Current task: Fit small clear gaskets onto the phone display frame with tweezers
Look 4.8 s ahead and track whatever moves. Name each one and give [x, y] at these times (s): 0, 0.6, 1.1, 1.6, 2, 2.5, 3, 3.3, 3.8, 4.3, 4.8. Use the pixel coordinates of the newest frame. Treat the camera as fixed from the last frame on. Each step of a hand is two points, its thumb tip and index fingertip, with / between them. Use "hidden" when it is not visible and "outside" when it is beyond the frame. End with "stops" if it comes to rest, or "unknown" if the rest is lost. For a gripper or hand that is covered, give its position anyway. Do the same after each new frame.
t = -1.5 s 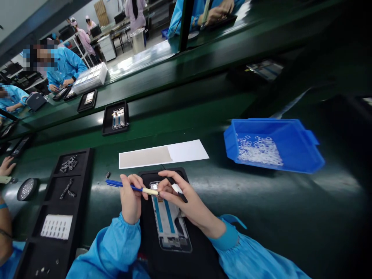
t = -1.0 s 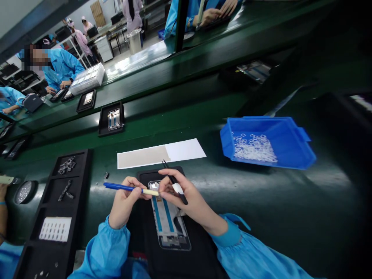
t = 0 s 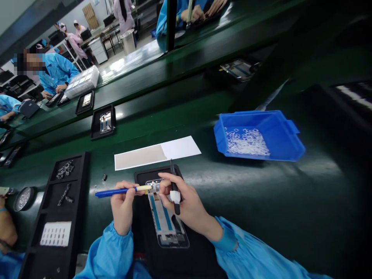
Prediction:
blue pen-shaped tool with cream tip: [123, 191] [127, 181] [142, 179] [144, 177] [143, 177] [148, 180] [149, 183] [151, 180] [157, 180] [150, 180] [139, 181]
black tweezers with white wrap: [175, 191] [276, 141] [179, 176] [176, 180] stops
left hand: [133, 185]/[130, 186] [138, 177]/[134, 180] [154, 179]/[151, 177] [156, 176]/[153, 175] [156, 177]/[151, 176] [162, 178]/[158, 178] [162, 180]/[159, 180] [164, 179]/[161, 178] [165, 179]/[163, 178] [161, 178]/[159, 178] [150, 177]/[148, 178]
right hand: [162, 191]/[158, 175] [244, 143]/[251, 127] [177, 179]/[163, 168] [179, 182]/[162, 170] [179, 182]/[162, 170] [179, 182]/[162, 170] [179, 181]/[161, 170] [180, 182]/[162, 171] [181, 183]/[162, 171] [178, 182]/[163, 172] [174, 182]/[162, 171]

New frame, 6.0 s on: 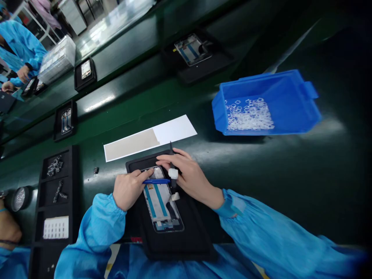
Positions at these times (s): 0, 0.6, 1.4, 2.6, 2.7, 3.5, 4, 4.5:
blue pen-shaped tool with cream tip: [155, 182] [147, 186] [151, 188] [153, 186] [153, 186] [157, 181] [134, 197] [122, 195]
black tweezers with white wrap: [173, 169] [177, 174] [175, 170] [174, 171] [175, 171] [193, 159] [170, 160] [200, 156]
black tray with phone display frame: [164, 202] [164, 202] [164, 202] [164, 202] [164, 202] [164, 202] [156, 190] [148, 172]
left hand: [142, 179]/[151, 170] [134, 181]/[144, 174] [138, 179]/[146, 173] [138, 179]/[148, 169] [138, 179]/[148, 169] [143, 178]/[152, 169] [131, 198]/[129, 184] [129, 193]/[121, 174]
right hand: [168, 164]/[156, 159] [160, 173]/[160, 172] [158, 171]/[159, 171] [159, 171]/[160, 172] [159, 170]/[160, 172] [178, 152]/[169, 147] [167, 165]/[155, 151] [186, 150]/[184, 140]

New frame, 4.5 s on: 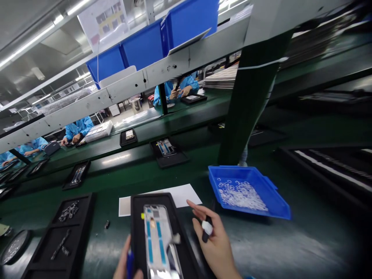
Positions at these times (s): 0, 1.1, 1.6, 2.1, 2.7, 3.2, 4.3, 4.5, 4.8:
blue pen-shaped tool with cream tip: [130, 262] [160, 163] outside outside [104, 223] [111, 236] [111, 234] [112, 231] [111, 230]
black tweezers with white wrap: [208, 226] [188, 219] [203, 217] [189, 222] [192, 225] [138, 222] [133, 221] [131, 227] [132, 227]
black tray with phone display frame: [161, 244] [118, 163] stops
black tray with phone display frame: [168, 151] [165, 151] [171, 235] outside outside stops
left hand: [139, 258]/[132, 234] [160, 169]/[158, 165] outside outside [108, 225]/[105, 219] [116, 232]/[116, 230] [115, 231]/[115, 229] [112, 234]/[112, 230] [111, 231]/[113, 229]
right hand: [194, 217]/[191, 206] [181, 215]/[174, 209] [193, 206]/[194, 199] [179, 220]/[175, 212] [180, 220]/[177, 213] [129, 228]/[127, 219] [123, 228]/[123, 219] [127, 231]/[121, 225] [129, 233]/[120, 226]

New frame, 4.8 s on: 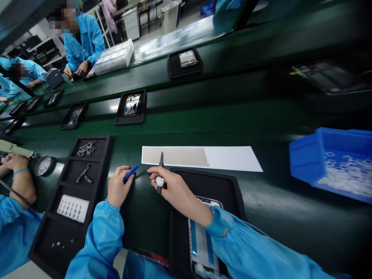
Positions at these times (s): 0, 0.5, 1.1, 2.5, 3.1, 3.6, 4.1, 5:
blue pen-shaped tool with cream tip: [131, 173] [139, 177] [132, 197] [157, 192] [153, 183] [167, 199] [172, 215] [174, 219]
black tweezers with white wrap: [160, 177] [176, 184] [204, 200] [220, 202] outside [271, 205] [233, 201] [232, 211]
left hand: [131, 174]/[133, 171] [138, 177]/[142, 172] [136, 189]/[155, 203] [170, 192]/[165, 192] [164, 182]/[157, 178] [183, 195]/[179, 196] [188, 204]/[189, 207] [190, 205]/[192, 210]
right hand: [156, 181]/[146, 174] [163, 189]/[160, 177] [186, 201]/[181, 187] [202, 202]/[197, 186] outside [236, 198]/[240, 186] [211, 196]/[213, 185] [208, 201]/[210, 194]

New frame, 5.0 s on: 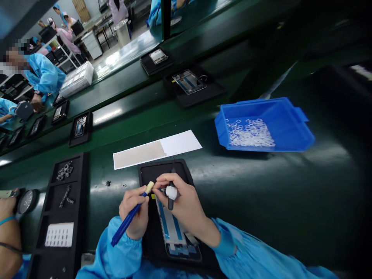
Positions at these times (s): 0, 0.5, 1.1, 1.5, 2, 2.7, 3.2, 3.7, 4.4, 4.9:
blue pen-shaped tool with cream tip: [133, 213] [143, 184] [153, 184] [156, 188] [159, 194] [161, 187] [162, 194] [164, 178] [172, 202] [175, 200]
black tweezers with white wrap: [171, 191] [192, 179] [187, 183] [188, 183] [187, 184] [187, 184] [187, 184] [188, 185] [206, 178] [210, 174]
left hand: [146, 196]/[145, 200] [155, 186]/[150, 181] [164, 185]/[162, 181] [168, 187]/[167, 184] [170, 189]/[170, 189] [172, 186]/[172, 183] [173, 189]/[172, 188] [175, 181]/[175, 179] [160, 192]/[166, 185] [161, 192]/[169, 186]
right hand: [157, 188]/[156, 182] [186, 178]/[178, 175] [189, 184]/[177, 179] [186, 181]/[177, 180] [186, 182]/[177, 180] [186, 181]/[176, 179] [188, 183]/[176, 180] [186, 182]/[176, 180] [194, 172]/[181, 166] [189, 171]/[187, 172]

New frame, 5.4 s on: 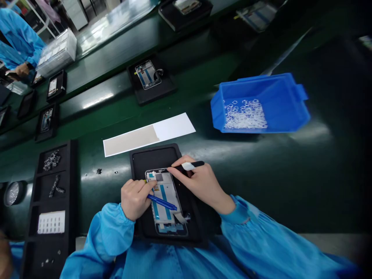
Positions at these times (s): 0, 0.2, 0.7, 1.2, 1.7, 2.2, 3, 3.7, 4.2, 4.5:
blue pen-shaped tool with cream tip: [161, 201] [161, 201] [160, 201] [142, 220] [78, 162] [100, 105] [119, 190] [115, 174] [113, 172] [119, 174]
black tweezers with white wrap: [186, 166] [185, 167] [185, 171] [200, 164] [207, 150] [189, 149] [223, 135] [178, 154] [157, 174] [154, 174]
black tray with phone display frame: [165, 198] [165, 198] [165, 198] [165, 198] [116, 140] [78, 106] [61, 113] stops
black tray with phone display frame: [150, 78] [150, 78] [150, 78] [150, 78] [150, 78] [150, 78] [161, 174] [167, 200] [165, 202] [165, 202]
small ring gasket: [116, 171] [116, 171] [116, 171] [116, 171] [116, 171] [116, 171] hidden hidden [130, 177] [136, 179]
left hand: [149, 184]/[155, 182] [149, 184]/[156, 181] [147, 185]/[156, 181] [139, 216]/[135, 196] [94, 158]/[91, 152] [106, 108]/[104, 109] [131, 194]/[126, 171] [115, 175]/[116, 173] [129, 175]/[128, 179] [137, 177]/[134, 181]
right hand: [170, 165]/[173, 171] [169, 166]/[172, 172] [170, 169]/[172, 174] [178, 162]/[179, 166] [194, 141]/[184, 134] [179, 141]/[169, 139] [213, 126]/[209, 120] [167, 152]/[163, 146] [144, 176]/[139, 167] [140, 179]/[138, 168]

